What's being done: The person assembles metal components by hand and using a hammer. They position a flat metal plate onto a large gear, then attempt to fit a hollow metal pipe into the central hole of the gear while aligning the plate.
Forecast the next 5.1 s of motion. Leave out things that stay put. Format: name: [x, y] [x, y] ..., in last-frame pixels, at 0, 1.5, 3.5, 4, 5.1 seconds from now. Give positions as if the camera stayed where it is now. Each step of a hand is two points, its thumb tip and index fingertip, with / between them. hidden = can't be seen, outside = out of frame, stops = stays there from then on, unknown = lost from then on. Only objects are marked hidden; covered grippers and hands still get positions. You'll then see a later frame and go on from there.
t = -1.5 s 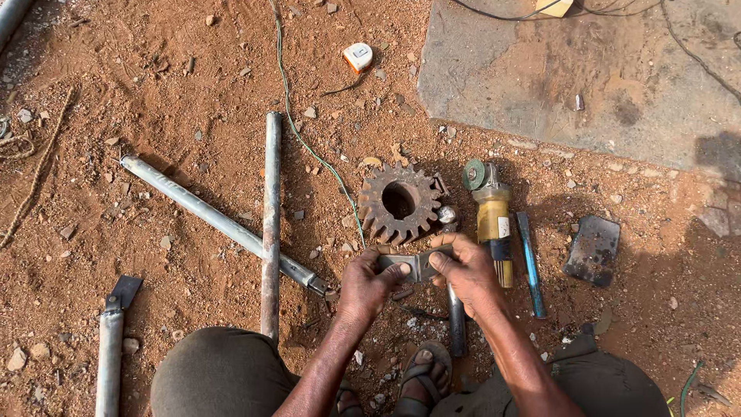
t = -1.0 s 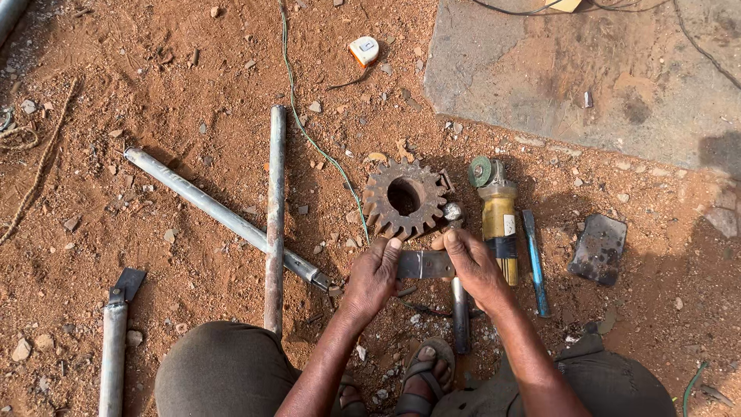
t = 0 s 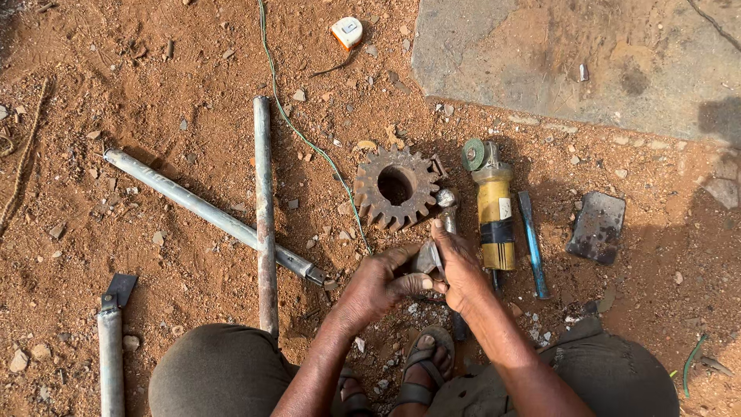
flat metal plate with two holes: [425, 259] [398, 286] [316, 231] [287, 221] [323, 242]
small dark metal offcut: [438, 259] [419, 270] [370, 322] stops
rust-stained metal pipe with hinged plate: [265, 218] [265, 218] [275, 220] [311, 203] [327, 150]
left hand: [428, 286]/[422, 249] [396, 307]/[392, 297] [318, 241]/[317, 232] [285, 225]/[288, 214] [319, 239]/[324, 238]
right hand: [442, 227]/[429, 241] [429, 269]/[417, 261] [291, 342]/[289, 317] [366, 310]/[370, 316] [484, 184]/[469, 193]

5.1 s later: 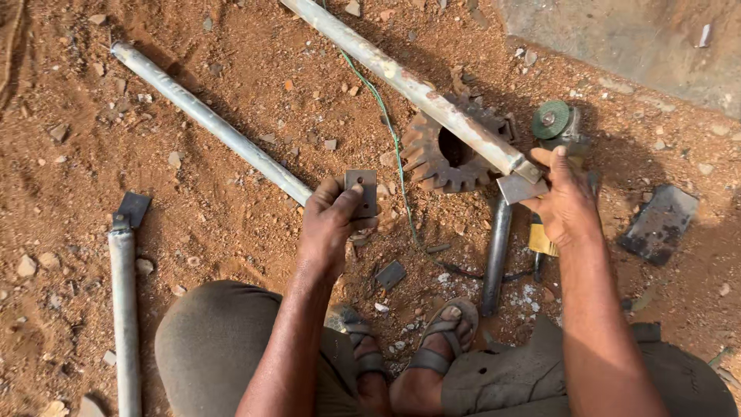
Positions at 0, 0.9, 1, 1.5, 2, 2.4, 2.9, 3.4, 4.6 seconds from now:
flat metal plate with two holes: [361, 192] [91, 251] [96, 232] [226, 224] [333, 208] [367, 254] [428, 366] [447, 381] [445, 349]
rust-stained metal pipe with hinged plate: [399, 79] outside stops
galvanized pipe with slotted end: [232, 137] [232, 137] [225, 126] [328, 133] [348, 141] stops
small metal bolt with nut: hidden hidden hidden hidden hidden [389, 235] [468, 298] [472, 308] [461, 281]
left hand: [357, 188]/[362, 187] [127, 229]/[106, 233] [139, 211]/[121, 220] [264, 217]/[242, 215] [361, 211]/[338, 222] [369, 222]/[356, 238] [450, 321]/[456, 296] [455, 310]/[438, 320] [453, 285]/[435, 300]
right hand: [562, 150]/[534, 156] [367, 215]/[367, 207] [350, 228]/[357, 209] [467, 180]/[474, 157] [372, 255]/[380, 256] [392, 237]/[392, 235] [500, 293]/[472, 275] [505, 316]/[483, 279] [484, 280]/[468, 262]

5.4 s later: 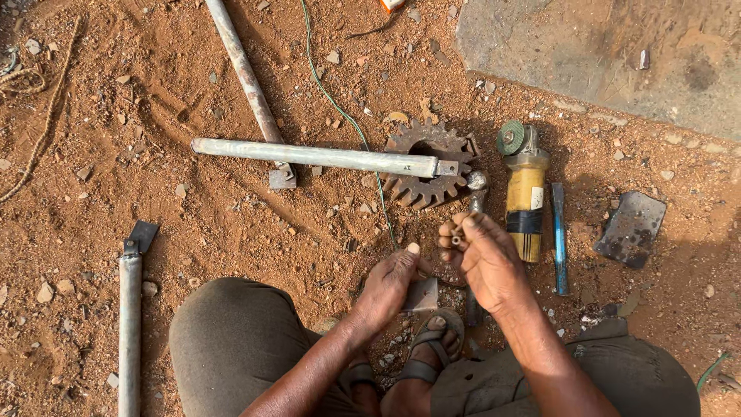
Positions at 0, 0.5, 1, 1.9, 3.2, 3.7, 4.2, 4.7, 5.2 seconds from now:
flat metal plate with two holes: [420, 294] [440, 231] [468, 241] [509, 227] [489, 251] [489, 254] [487, 259] [477, 270] [481, 272]
rust-stained metal pipe with hinged plate: [241, 64] [241, 64] [241, 64] [241, 64] [237, 205] [213, 269] [210, 281] [219, 278] [228, 259]
left hand: [411, 249]/[424, 272] [430, 246]/[421, 234] [327, 201]/[319, 192] [363, 240]/[348, 215] [289, 162]/[280, 154] [244, 242]/[227, 233] [234, 256]/[224, 257] [224, 262]/[220, 258] [251, 142]/[247, 145]
right hand: [468, 225]/[455, 223] [464, 234]/[459, 230] [482, 226]/[468, 226] [524, 201]/[505, 211] [494, 212]/[486, 220] [492, 220]/[486, 226] [487, 229]/[482, 230] [477, 238]/[478, 240] [480, 242]/[480, 246]

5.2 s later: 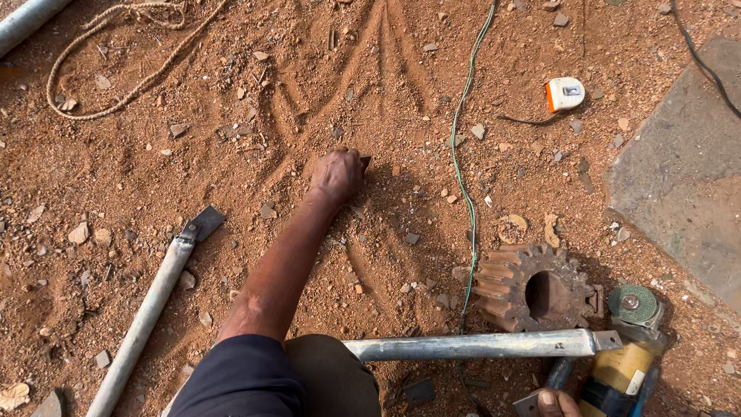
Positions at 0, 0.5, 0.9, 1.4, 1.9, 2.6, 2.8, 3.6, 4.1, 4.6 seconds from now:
flat metal plate with two holes: [529, 405] [529, 405] [529, 405] [517, 400] [515, 408] [518, 416] [514, 415] [506, 416] stops
galvanized pipe with dark hinged plate: [141, 327] [141, 327] [129, 366] [202, 323] [239, 290] [218, 331] [223, 328] [256, 288] [251, 296] [302, 316]
left hand: [355, 165]/[348, 164] [382, 182]/[377, 173] [182, 307]/[156, 300] [267, 254]/[259, 243] [310, 218]/[297, 219] [280, 257]/[267, 253] [281, 259]/[266, 244] [305, 218]/[298, 208] [316, 217]/[299, 205] [355, 242]/[355, 253]
right hand: [541, 374]/[537, 374] [533, 368]/[527, 369] [527, 375]/[519, 376] [532, 383]/[524, 380] [531, 386]/[522, 386] [535, 395]/[522, 391] [531, 395]/[514, 394] [525, 401]/[511, 400] stops

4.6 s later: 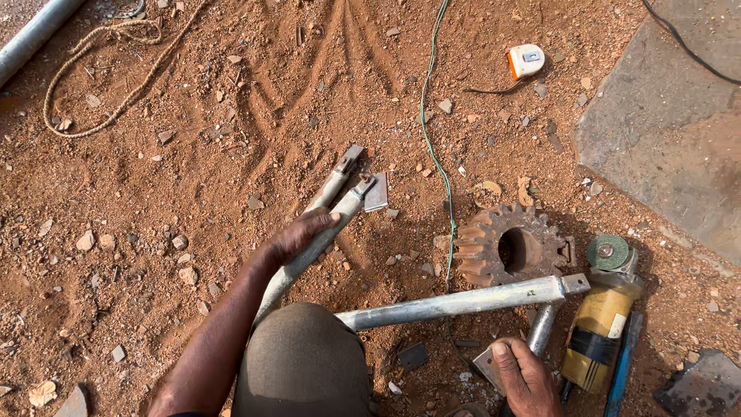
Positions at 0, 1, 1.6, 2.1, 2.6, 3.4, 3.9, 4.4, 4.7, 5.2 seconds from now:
flat metal plate with two holes: [490, 366] [453, 308] hidden hidden hidden [444, 317] [568, 366] [611, 364] [613, 352] [572, 315]
galvanized pipe with slotted end: [454, 302] [454, 302] [454, 302] [454, 302] [454, 302] [454, 302] [454, 302] [448, 303] [436, 308] [451, 330]
galvanized pipe with dark hinged plate: [284, 280] [304, 287] [312, 287] [299, 283] [301, 266] [305, 261] [326, 262] stops
left hand: [333, 213]/[338, 226] [364, 229]/[351, 240] [370, 233]/[364, 243] [351, 207]/[346, 229] [354, 224]/[331, 213] [352, 233]/[336, 205] [444, 282]/[422, 263] [460, 307]/[433, 294] [444, 318]/[418, 308] [482, 326]/[462, 299]
right hand: [504, 344]/[495, 350] [433, 303]/[442, 305] [394, 192]/[411, 172] [416, 252]/[434, 242] [412, 312]/[435, 281] [418, 327]/[438, 306] [598, 364]/[589, 347] [644, 369]/[640, 353] [646, 363]/[638, 342] [599, 329]/[596, 317]

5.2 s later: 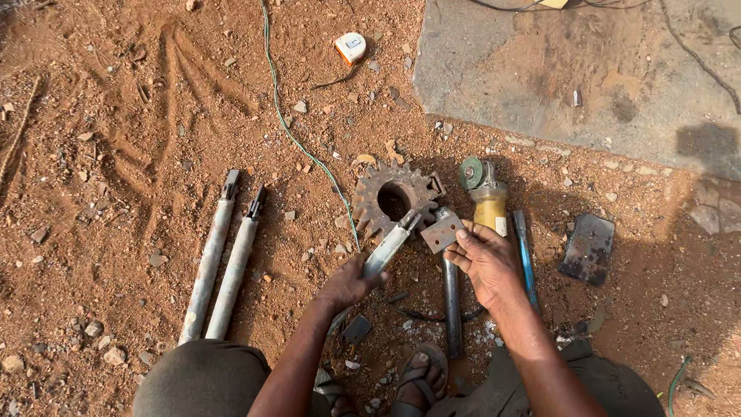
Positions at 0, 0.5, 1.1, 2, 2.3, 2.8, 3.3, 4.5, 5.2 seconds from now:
flat metal plate with two holes: [442, 233] [445, 210] [448, 211] [435, 222] [434, 217] [437, 216] [440, 210] [441, 215] [426, 204]
small metal bolt with nut: hidden hidden hidden hidden hidden [439, 222] [425, 216] [436, 230] hidden
left hand: [386, 274]/[369, 261] [389, 286]/[376, 268] [393, 290]/[380, 270] [404, 236]/[395, 222] [418, 222]/[419, 220] [420, 220]/[422, 222] [424, 221]/[426, 222] [425, 245]/[421, 219] [417, 239]/[401, 214]
right hand: [461, 234]/[460, 227] [461, 212]/[464, 205] [460, 213]/[462, 203] [448, 218]/[448, 210] [451, 215]/[451, 205] [448, 225]/[447, 216] [438, 233]/[437, 217] [438, 237]/[449, 234] [418, 228]/[428, 221]

